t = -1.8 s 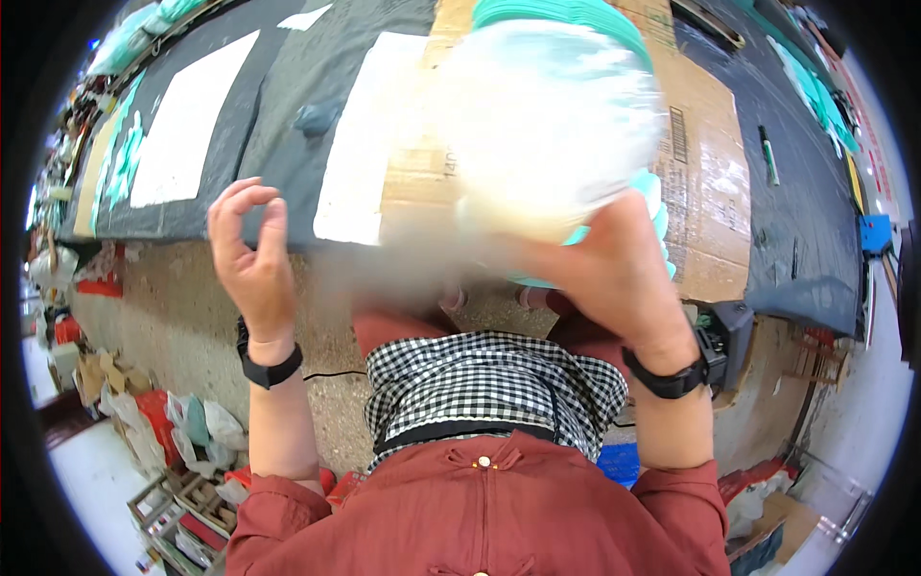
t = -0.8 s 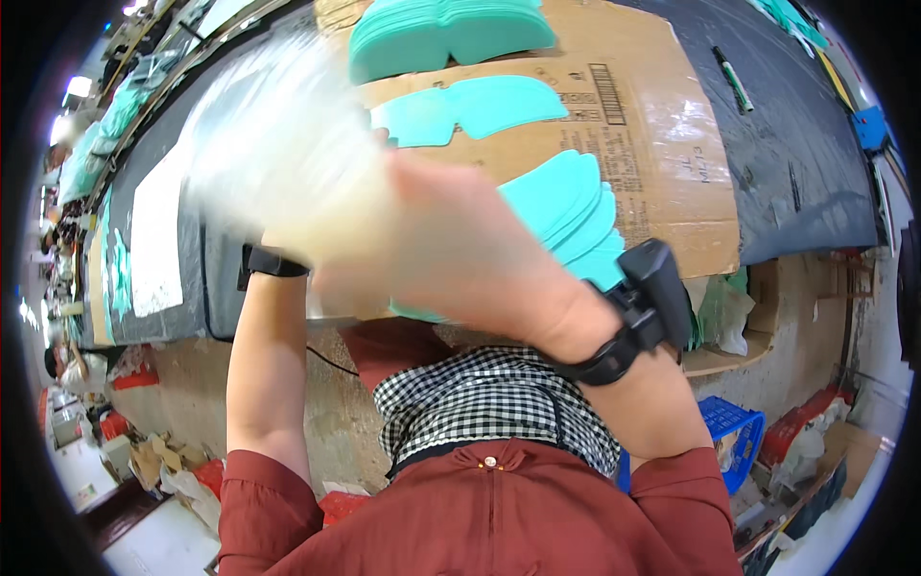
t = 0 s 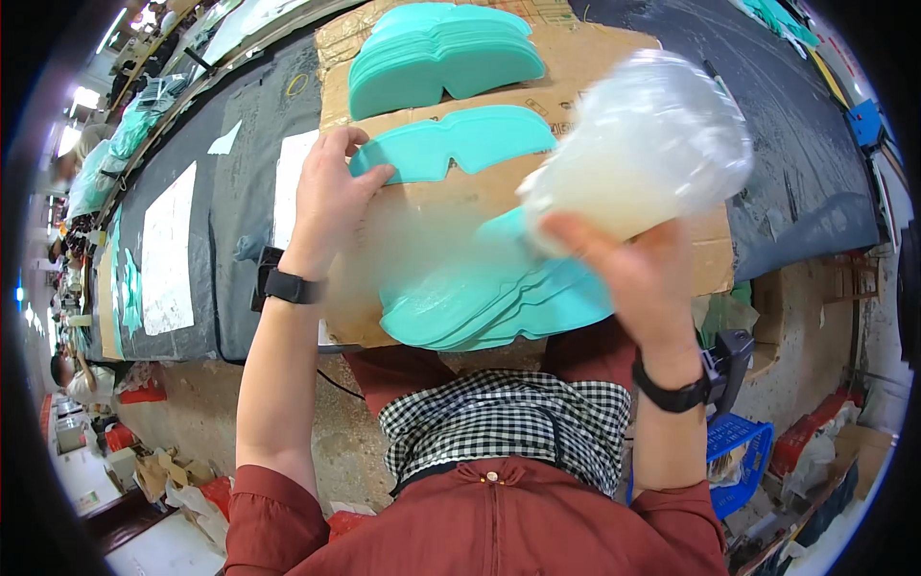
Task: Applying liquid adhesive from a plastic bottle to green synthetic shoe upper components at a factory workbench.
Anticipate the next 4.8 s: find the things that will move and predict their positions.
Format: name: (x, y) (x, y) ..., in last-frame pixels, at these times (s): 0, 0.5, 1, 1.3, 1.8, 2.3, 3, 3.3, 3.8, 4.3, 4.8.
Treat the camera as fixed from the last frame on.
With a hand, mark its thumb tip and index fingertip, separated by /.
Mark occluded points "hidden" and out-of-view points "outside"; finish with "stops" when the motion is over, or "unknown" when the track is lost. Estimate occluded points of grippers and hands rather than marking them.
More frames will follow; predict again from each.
translucent plastic glue bottle: (633, 156) (567, 65) (422, 54) (489, 82) (405, 103) (816, 453) hidden hidden hidden (335, 86) (302, 160)
narrow green shoe upper piece: hidden hidden hidden hidden hidden (689, 336) (520, 363) stops
left hand: (384, 169)/(364, 146) (378, 185)/(371, 163) (353, 232)/(359, 214) (343, 246)/(352, 228) (301, 351)/(295, 334) (294, 340)/(287, 318) (306, 341)/(301, 323) (291, 352)/(285, 330) (367, 326)/(370, 306) (374, 230)/(379, 209) (327, 234)/(332, 217)
right hand: (553, 223)/(565, 191) (508, 114)/(529, 87) (389, 126)/(411, 86) (437, 150)/(458, 113) (362, 193)/(380, 137) (820, 453)/(830, 421) unknown

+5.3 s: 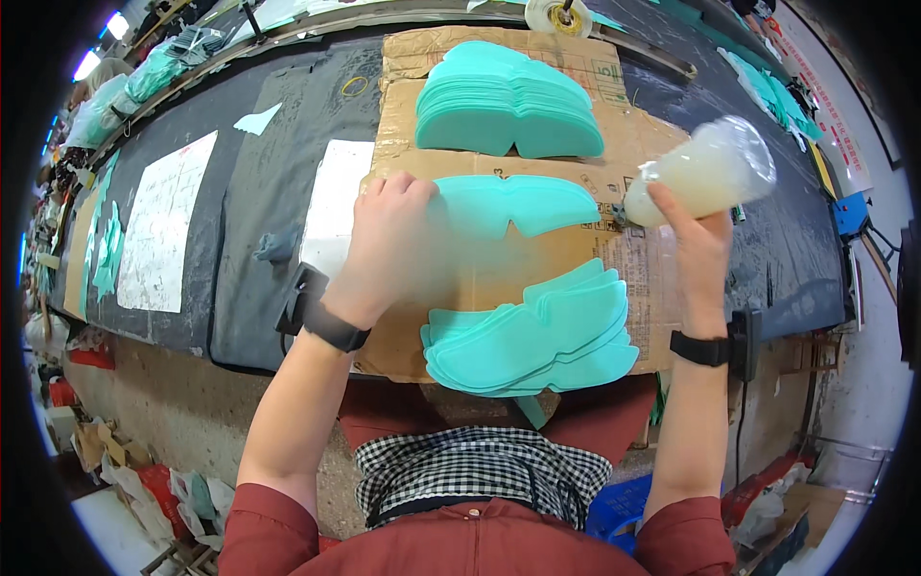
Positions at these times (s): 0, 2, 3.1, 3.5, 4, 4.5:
translucent plastic glue bottle: (701, 174) (434, 319) (376, 429) (706, 260) (407, 493) (737, 326)
green wing-shaped shoe upper piece: (509, 199) (509, 199) (509, 199) (515, 207) (526, 209) (566, 234)
left hand: (433, 224)/(427, 193) (370, 390)/(379, 368) (410, 198)/(397, 171) (429, 208)/(419, 175) (430, 201)/(425, 170) (447, 202)/(445, 172)
right hand: (656, 184)/(669, 166) (440, 381)/(456, 314) (445, 396)/(447, 344) (633, 296)/(646, 271) (430, 451)/(435, 404) (692, 326)/(722, 295)

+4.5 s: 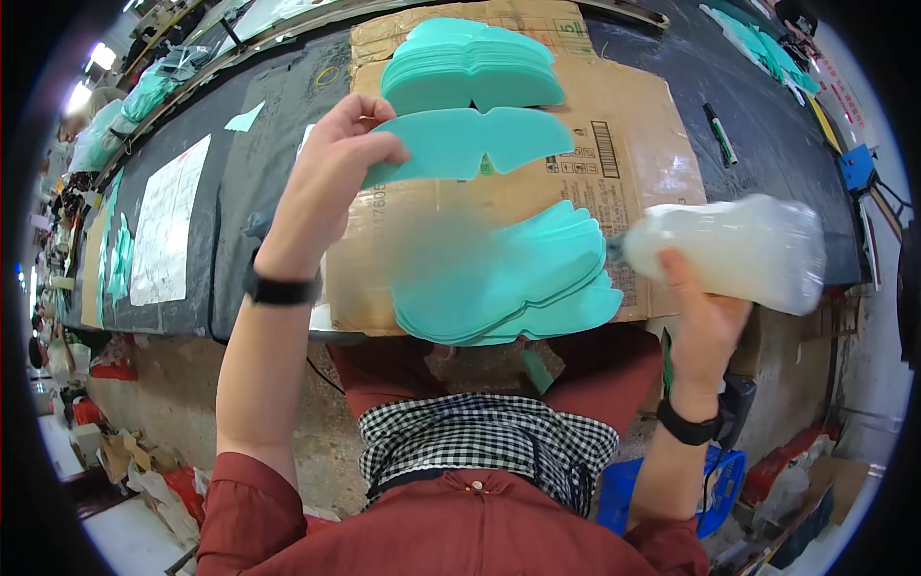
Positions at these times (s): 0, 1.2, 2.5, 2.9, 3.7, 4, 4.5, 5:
translucent plastic glue bottle: (727, 251) (596, 103) (524, 105) (395, 263) (480, 195) (408, 353) (497, 116) (545, 102)
green wing-shaped shoe upper piece: (475, 140) (465, 265) (386, 266) (373, 278) (349, 300) (373, 264) (407, 259) (428, 251)
left hand: (401, 152)/(398, 127) (440, 337)/(422, 306) (385, 347)/(383, 321) (356, 367)/(353, 345) (351, 343)/(341, 319) (314, 338)/(306, 328) (379, 339)/(378, 303) (363, 335)/(366, 310)
right hand: (673, 253)/(706, 219) (550, 164)/(567, 131) (473, 162)/(493, 142) (379, 318)/(360, 288) (438, 283)/(426, 249) (360, 374)/(341, 324) (471, 192)/(487, 149) (491, 161)/(509, 137)

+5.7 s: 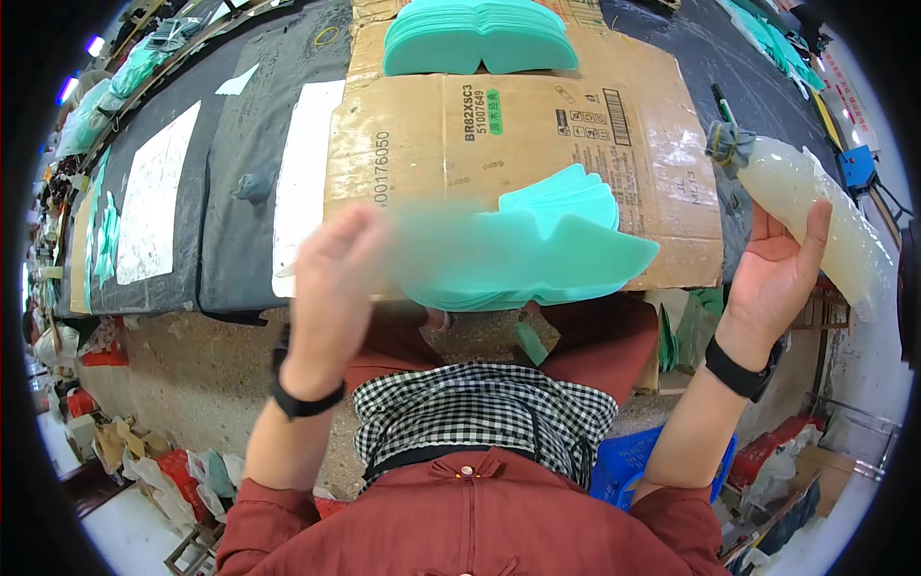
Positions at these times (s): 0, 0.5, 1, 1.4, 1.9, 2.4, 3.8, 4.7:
translucent plastic glue bottle: (806, 216) (669, 166) (712, 204) (585, 181) (576, 161) (482, 117) (669, 226) (292, 274)
green wing-shaped shoe upper piece: (535, 253) (508, 255) (519, 257) (473, 256) stops
left hand: (383, 222)/(390, 232) (417, 255)/(415, 235) (463, 301)/(438, 260) (421, 294)/(390, 234) (376, 322)/(385, 314) (441, 326)/(451, 303) (452, 303)/(437, 279) (320, 300)/(313, 272)
right hand: (816, 196)/(802, 169) (581, 211)/(601, 184) (643, 215)/(660, 197) (489, 265)/(513, 212) (469, 251)/(484, 210) (431, 215)/(466, 172) (605, 258)/(631, 229) (370, 290)/(383, 225)

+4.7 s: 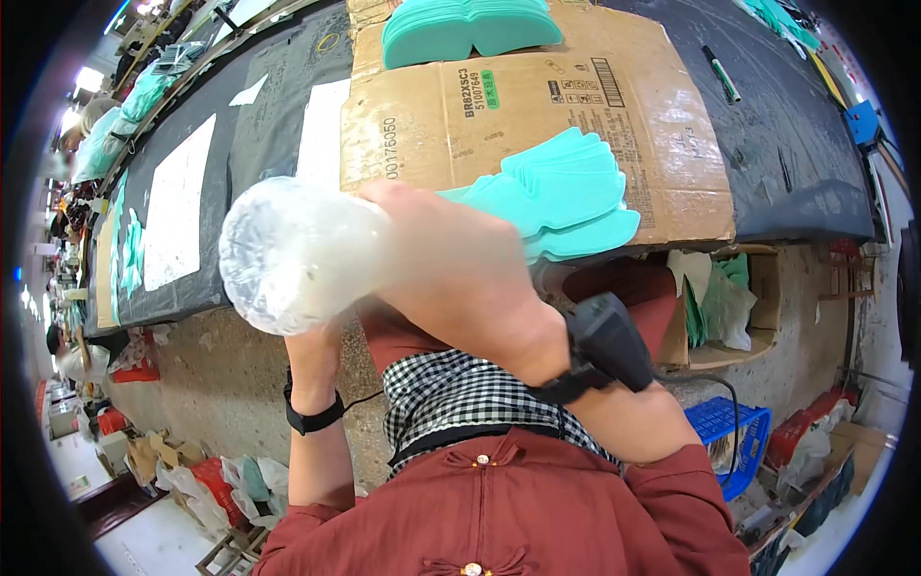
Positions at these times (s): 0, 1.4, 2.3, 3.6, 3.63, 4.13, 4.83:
translucent plastic glue bottle: (309, 253) (666, 124) stops
left hand: (339, 280)/(331, 256) (453, 252)/(454, 216) (545, 349)/(556, 331) (338, 397)/(337, 394) (343, 393)/(342, 390) (424, 353)/(422, 354) (468, 322)/(464, 326)
right hand: (378, 253)/(383, 189) (701, 142)/(693, 152) (643, 328)/(642, 329) (550, 379)/(551, 381) (546, 379)/(548, 382) (558, 365)/(566, 360) (548, 332)/(551, 325)

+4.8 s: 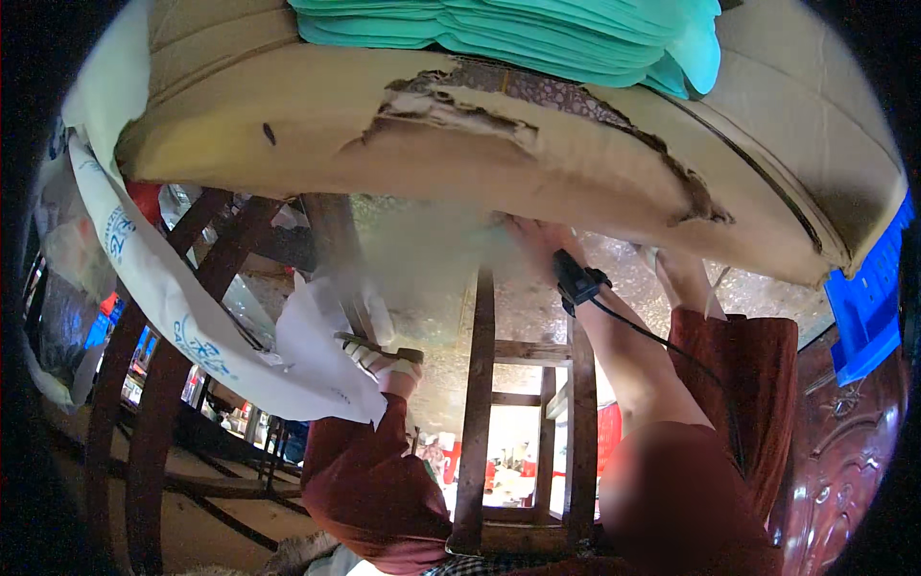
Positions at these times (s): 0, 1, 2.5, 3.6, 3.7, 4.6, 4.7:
left hand: (409, 503)/(413, 501) (411, 535)/(421, 533) (447, 519)/(446, 507) outside outside outside outside
right hand: (515, 235)/(508, 212) (771, 471)/(823, 434) unknown

